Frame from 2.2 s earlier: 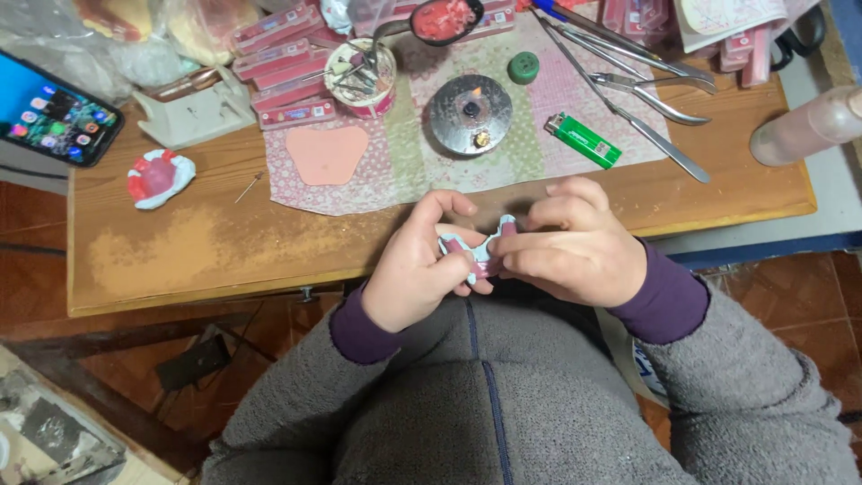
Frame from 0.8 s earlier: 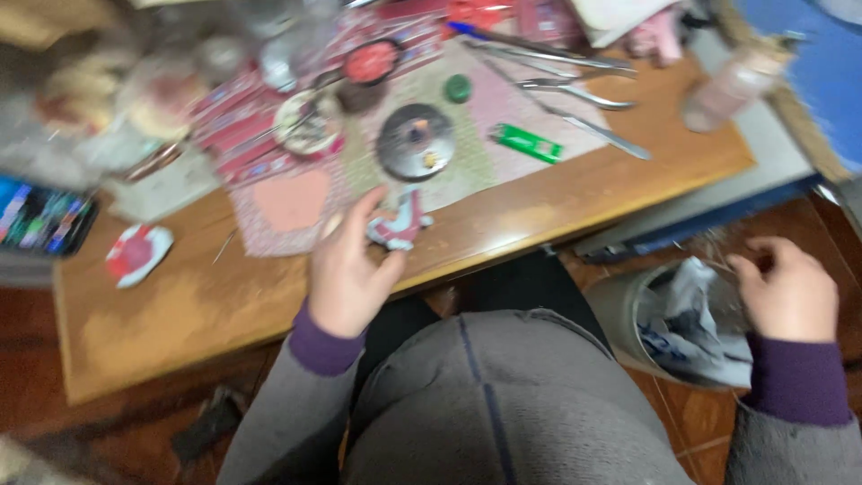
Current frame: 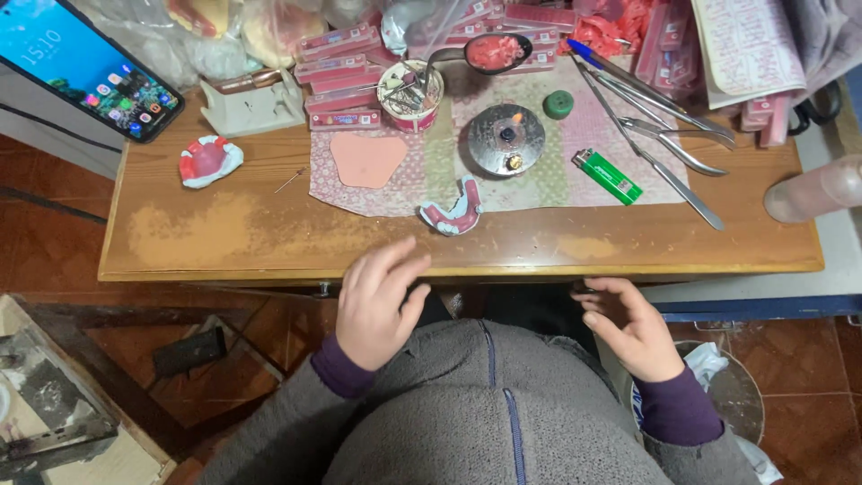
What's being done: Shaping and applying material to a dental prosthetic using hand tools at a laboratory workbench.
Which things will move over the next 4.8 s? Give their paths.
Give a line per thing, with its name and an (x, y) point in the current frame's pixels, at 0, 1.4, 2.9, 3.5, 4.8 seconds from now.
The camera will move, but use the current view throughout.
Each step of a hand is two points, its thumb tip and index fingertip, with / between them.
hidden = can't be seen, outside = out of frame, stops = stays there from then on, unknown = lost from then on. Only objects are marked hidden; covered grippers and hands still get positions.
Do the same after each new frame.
wooden drawer: (593, 284) (615, 365) (605, 381) stops
red and black wire cutters: hidden (594, 324) (678, 339) outside (728, 337)
left hand: (423, 289)/(420, 260) (518, 463)/(533, 443) (555, 307)/(552, 305) (604, 458)/(596, 454) (541, 294)/(547, 278)
right hand: (589, 318)/(589, 284) (653, 452)/(658, 428) (670, 376)/(676, 348) (818, 446)/(809, 398) (666, 366)/(672, 366)

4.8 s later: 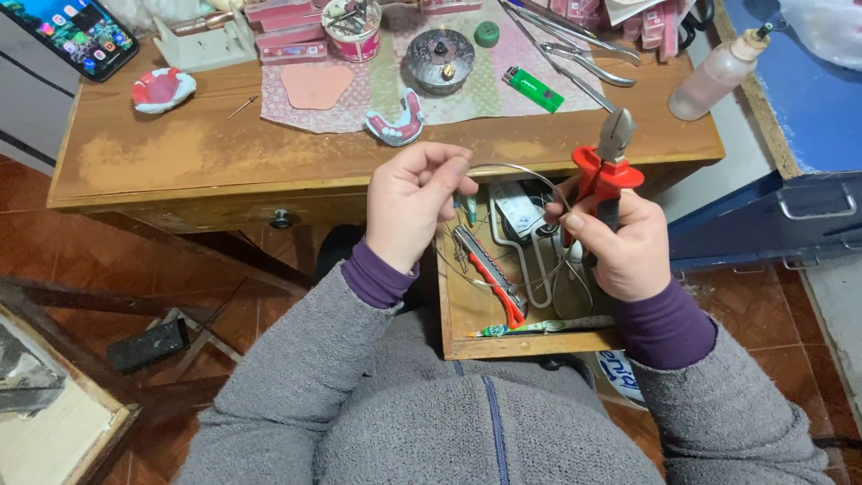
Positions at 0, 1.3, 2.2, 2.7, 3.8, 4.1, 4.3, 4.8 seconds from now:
red and black wire cutters: (606, 172) (539, 237) (543, 226) (525, 231) (526, 233) (521, 255) (528, 278) (539, 275)
thin metal wire: (525, 171) (518, 164) (515, 159) (517, 183) (518, 182) (506, 190) (517, 204) (513, 242)
left hand: (460, 165)/(466, 157) (480, 227)/(504, 191) (484, 219)/(504, 176) (492, 231)/(514, 195) (484, 228)/(511, 195) (497, 233)/(510, 230) (501, 260)/(506, 278) (505, 276)/(520, 242)
right hand: (569, 218)/(575, 219) (569, 282)/(537, 237) (572, 276)/(543, 236) (554, 270)/(537, 246) (556, 268)/(536, 244) (545, 268)/(519, 201) (543, 280)/(525, 239) (552, 299)/(545, 261)

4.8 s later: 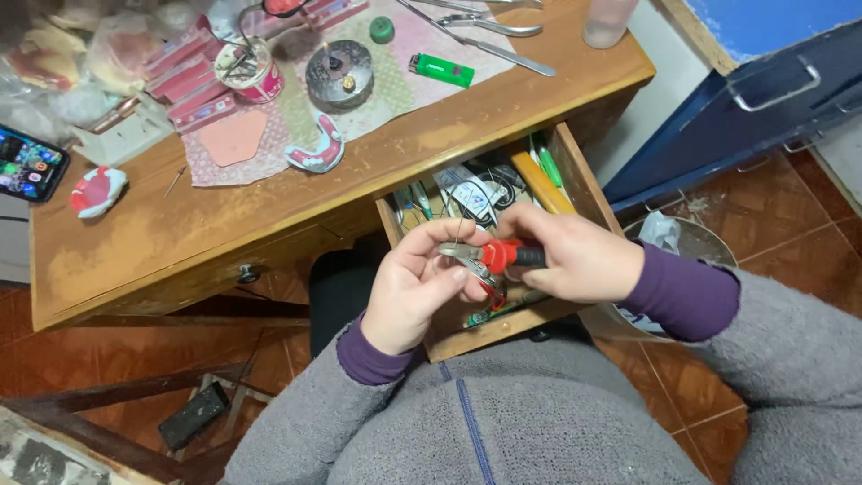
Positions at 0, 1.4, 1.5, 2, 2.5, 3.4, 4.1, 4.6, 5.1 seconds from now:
wooden drawer: (501, 247) (501, 247) (501, 247) (501, 247) (498, 241) (469, 180) hidden hidden hidden
red and black wire cutters: (498, 256) (503, 260) (504, 264) (514, 247) (501, 227) hidden hidden hidden hidden
thin metal wire: (459, 232) (469, 266) (485, 267) hidden hidden (374, 270) (282, 159) (334, 135) (346, 143)
steel pliers: (488, 22) (488, 22) (488, 22) (488, 22) (488, 22) (488, 22) (517, 21) (353, 72) (351, 52)
left hand: (460, 268)/(467, 230) (458, 255)/(476, 242) (470, 257)/(481, 261) (408, 286)/(419, 293) (440, 357)/(432, 356) (366, 279)/(351, 282) (268, 178)/(261, 166) (314, 145)/(292, 122) (320, 158)/(299, 131)
right hand: (520, 275)/(503, 239) (529, 265)/(492, 218) (533, 270)/(491, 229) (546, 277)/(511, 229) (552, 305)/(540, 226) (502, 159)/(530, 129) (534, 59)/(542, 59) (368, 148)/(358, 133) (367, 124)/(366, 128)

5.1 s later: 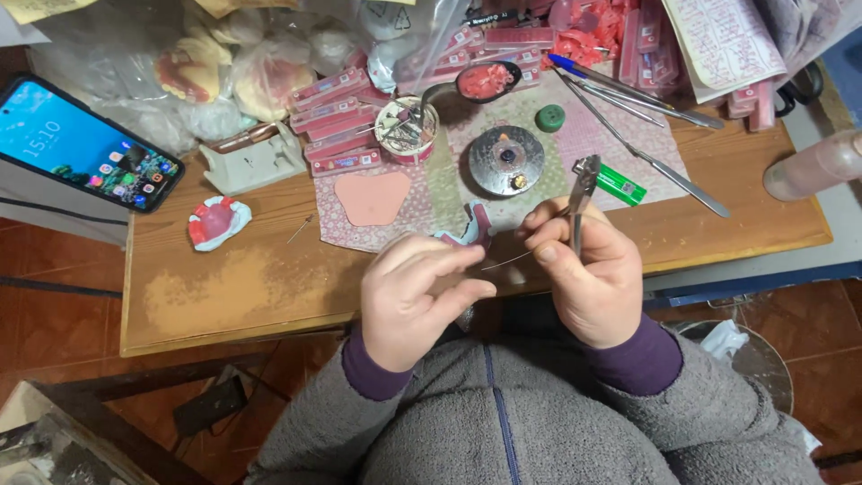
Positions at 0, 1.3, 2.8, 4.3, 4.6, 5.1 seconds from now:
thin metal wire: (509, 260) (486, 278) (508, 302) (530, 284) (514, 269) (391, 288)
steel pliers: (580, 199) (523, 274) (539, 294) (525, 298) (517, 294) (699, 161)
left hand: (486, 281)/(472, 251) (472, 294)/(456, 287) (499, 310)/(483, 306) (512, 308)/(493, 301) (503, 301)/(491, 297) (384, 293)/(376, 285)
right hand: (543, 248)/(538, 249) (526, 298)/(500, 294) (528, 295)/(525, 308) (509, 290)/(512, 290) (519, 291)/(519, 291) (690, 191)/(707, 190)

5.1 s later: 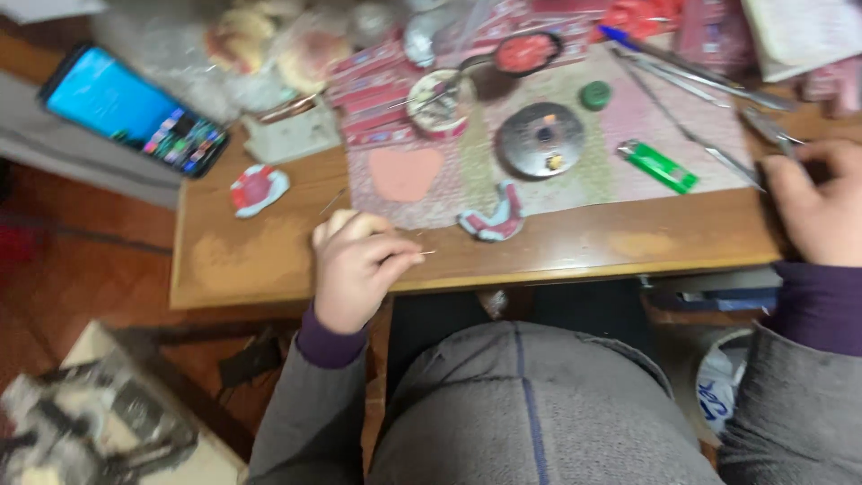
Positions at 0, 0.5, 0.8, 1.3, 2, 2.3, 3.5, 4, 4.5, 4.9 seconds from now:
horseshoe-shaped lower dental model with pink wax: (494, 221) (494, 221) (494, 221) (494, 221) (495, 214) (494, 216) (491, 218) (491, 242) (471, 235) (471, 235)
thin metal wire: (424, 252) (441, 236) (437, 230) hidden hidden hidden hidden hidden (415, 240) (441, 268)
steel pliers: (781, 139) (784, 147) (766, 162) stops
plastic squeeze bottle torch: outside outside outside (848, 195) (551, 251) (541, 264) (591, 236) outside (853, 154) (777, 154)
flat steel wax knife: (714, 152) (758, 184) (732, 175) stops
left hand: (417, 256)/(410, 248) (409, 244)/(406, 230) (395, 227)/(386, 225) (493, 255)/(433, 196) (494, 239)/(470, 174) (484, 234)/(467, 186) (492, 244)/(467, 190) (495, 267)/(466, 214) (422, 270)/(393, 236) (424, 286)/(426, 269)
right hand: (766, 173)/(787, 173) (814, 168)/(805, 176) outside (860, 185)/(853, 178) (539, 288)/(559, 226) (535, 292)/(559, 230) (576, 266)/(607, 215) outside (787, 221)/(796, 217) (613, 247)/(615, 242)

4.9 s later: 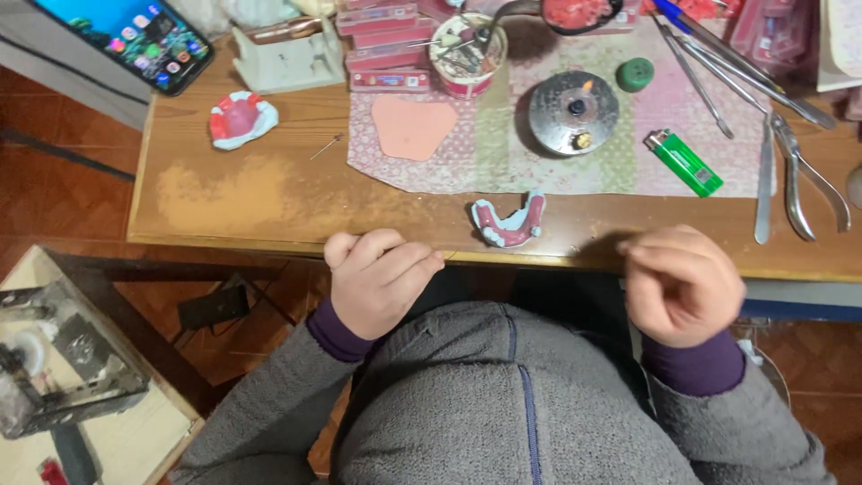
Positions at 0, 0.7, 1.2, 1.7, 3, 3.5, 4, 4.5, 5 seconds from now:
thin metal wire: (454, 253) (520, 241) (514, 232) (518, 238) hidden hidden hidden (515, 241) hidden
left hand: (432, 270)/(439, 253) (489, 243)/(500, 250) (492, 254)/(483, 225) (512, 257)/(512, 234) (498, 256)/(508, 243) (494, 258)/(509, 246) (493, 259)/(507, 249) (505, 261)/(508, 242) (503, 259)/(506, 242)
right hand: (644, 252)/(649, 248) (538, 235)/(525, 227) (543, 227)/(523, 218) (544, 232)/(522, 222) (538, 248)/(530, 230) (539, 250)/(529, 230) (536, 249)/(528, 230) (532, 253)/(521, 222) (533, 240)/(526, 227)

